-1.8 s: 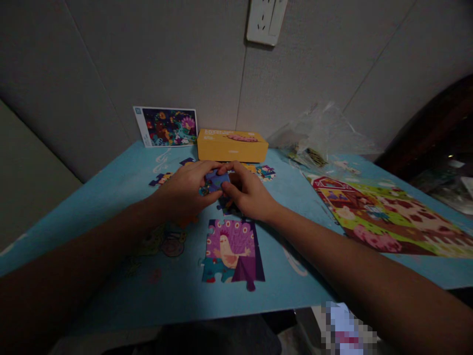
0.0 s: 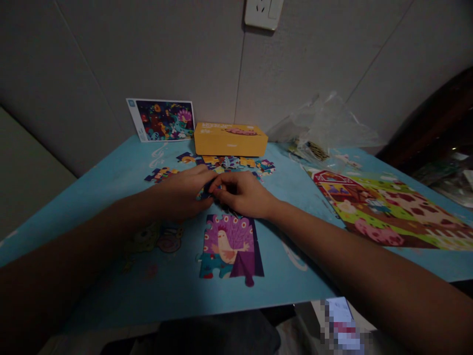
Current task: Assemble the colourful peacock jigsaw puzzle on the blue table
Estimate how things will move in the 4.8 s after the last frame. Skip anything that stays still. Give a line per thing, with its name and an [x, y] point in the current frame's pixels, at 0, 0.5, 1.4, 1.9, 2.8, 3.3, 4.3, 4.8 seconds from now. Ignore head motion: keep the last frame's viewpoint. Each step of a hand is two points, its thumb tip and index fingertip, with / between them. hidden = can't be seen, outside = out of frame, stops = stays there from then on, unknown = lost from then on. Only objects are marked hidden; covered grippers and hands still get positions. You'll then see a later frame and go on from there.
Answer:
left hand: [211, 197]/[217, 190] [212, 189]/[220, 169] [213, 186]/[222, 172] [212, 188]/[222, 179] [211, 192]/[220, 178] [212, 190]/[216, 176] [211, 191]/[218, 180] [211, 194]/[216, 189]
right hand: [217, 195]/[211, 196] [219, 192]/[211, 192] [219, 191]/[211, 192] [220, 193]/[211, 193] [219, 193]/[208, 188] [218, 190]/[212, 178] [218, 191]/[211, 186] [219, 195]/[210, 194]

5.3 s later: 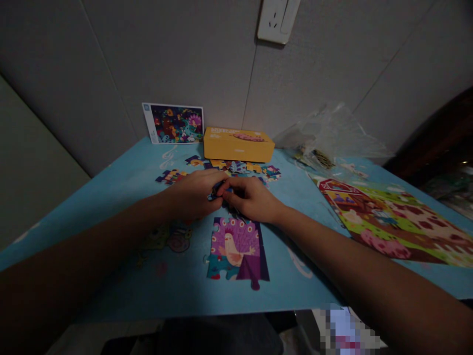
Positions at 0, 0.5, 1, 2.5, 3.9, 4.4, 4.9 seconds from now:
left hand: [220, 197]/[223, 193] [218, 199]/[222, 197] [216, 208]/[222, 197] [218, 200]/[220, 198] [216, 206]/[223, 199] [217, 205]/[222, 200] [216, 212]/[223, 200]
right hand: [226, 198]/[218, 198] [225, 199]/[218, 199] [224, 203]/[218, 205] [227, 202]/[217, 203] [226, 207]/[219, 212] stops

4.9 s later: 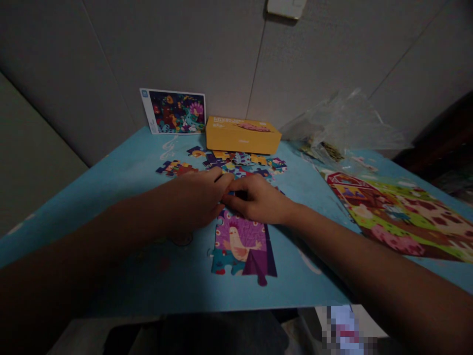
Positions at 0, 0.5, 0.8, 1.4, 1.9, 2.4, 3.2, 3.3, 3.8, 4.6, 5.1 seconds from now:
dark blue puzzle piece: hidden [225, 180] [226, 174] [229, 172] [229, 170] [230, 163] [231, 183] [235, 187] [248, 198] [251, 174] [244, 180]
left hand: [220, 205]/[227, 192] [220, 183]/[231, 172] [215, 171]/[227, 163] [222, 174]/[217, 169] [215, 164]/[215, 174] [217, 160]/[224, 154] [223, 175]/[219, 180] [228, 182]/[222, 186] [229, 226]/[235, 206] [236, 229]/[243, 207] [235, 231]/[232, 213]
right hand: [228, 200]/[224, 207] [229, 188]/[223, 182] [233, 182]/[229, 169] [239, 167]/[240, 154] [237, 167]/[235, 153] [237, 174]/[235, 181] [235, 168]/[241, 179] [236, 170]/[246, 181] [241, 181]/[254, 189] [253, 159]/[257, 169] [246, 177]/[240, 172]

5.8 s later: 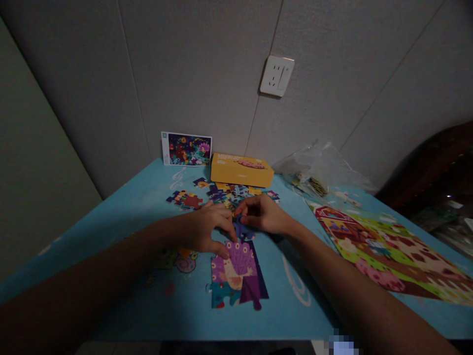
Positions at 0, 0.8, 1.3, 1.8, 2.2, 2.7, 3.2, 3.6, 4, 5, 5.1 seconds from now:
dark blue puzzle piece: [243, 230] [242, 235] [242, 235] [240, 233] [242, 230] [246, 222] [241, 222] [240, 224] [241, 218] hidden hidden
left hand: [232, 260]/[235, 245] [231, 235]/[230, 234] [223, 218]/[229, 214] [229, 247]/[218, 237] [227, 253]/[215, 239] [230, 251]/[218, 238] [237, 265]/[240, 252] [241, 278]/[252, 269] unknown
right hand: [241, 223]/[237, 219] [240, 225]/[233, 217] [235, 214]/[237, 206] [235, 236]/[243, 222] [236, 237]/[247, 223] [239, 221]/[239, 217] [236, 228]/[234, 222] [235, 229]/[232, 221] [233, 217]/[229, 215] [240, 206]/[233, 206] [239, 206]/[233, 207]

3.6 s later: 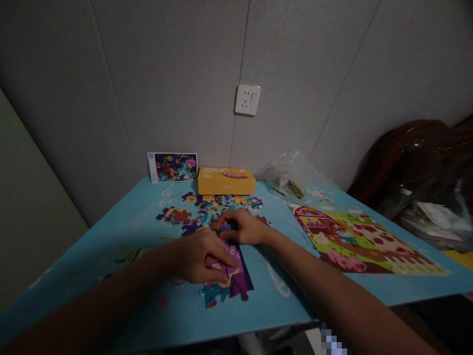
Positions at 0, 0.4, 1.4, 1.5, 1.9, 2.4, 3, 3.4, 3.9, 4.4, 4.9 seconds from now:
dark blue puzzle piece: [228, 233] [227, 227] hidden hidden hidden [226, 216] [229, 215] [236, 206] [225, 209] [204, 195] [205, 207]
right hand: [222, 238]/[219, 231] [219, 227]/[216, 226] [225, 216]/[219, 216] [224, 216]/[219, 218] [225, 214]/[220, 215] [230, 207]/[226, 208] [233, 203]/[230, 207] [240, 198]/[238, 196] [230, 208]/[232, 204] [249, 198]/[245, 191] [232, 213]/[229, 204]

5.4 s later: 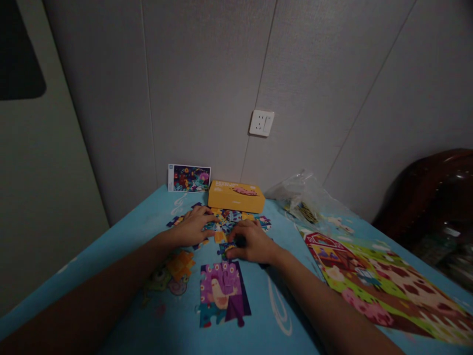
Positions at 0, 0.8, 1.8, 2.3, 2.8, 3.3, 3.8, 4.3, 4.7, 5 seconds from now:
navy and yellow patterned puzzle piece: [226, 251] [226, 255] [229, 254] [228, 253] [226, 248] [225, 241] stops
teal and pink puzzle piece: [263, 223] [263, 223] [263, 221] [263, 220] [259, 211] [236, 221] [232, 215] [240, 220] [244, 219] [258, 220]
left hand: [213, 233]/[219, 222] [227, 280]/[222, 268] [223, 251]/[236, 247] [224, 255]/[237, 255] [221, 249]/[234, 248] [221, 237]/[230, 235] [227, 219]/[225, 230] [226, 284]/[239, 238] [229, 268]/[237, 242] [217, 231]/[213, 213]
right hand: [226, 258]/[229, 242] [228, 250]/[238, 248] [265, 216]/[264, 218] [260, 223]/[263, 217] [259, 211]/[258, 214] [240, 224]/[235, 219] [237, 224]/[234, 224] [243, 223]/[242, 214] [246, 218]/[246, 213] [259, 217]/[260, 214]

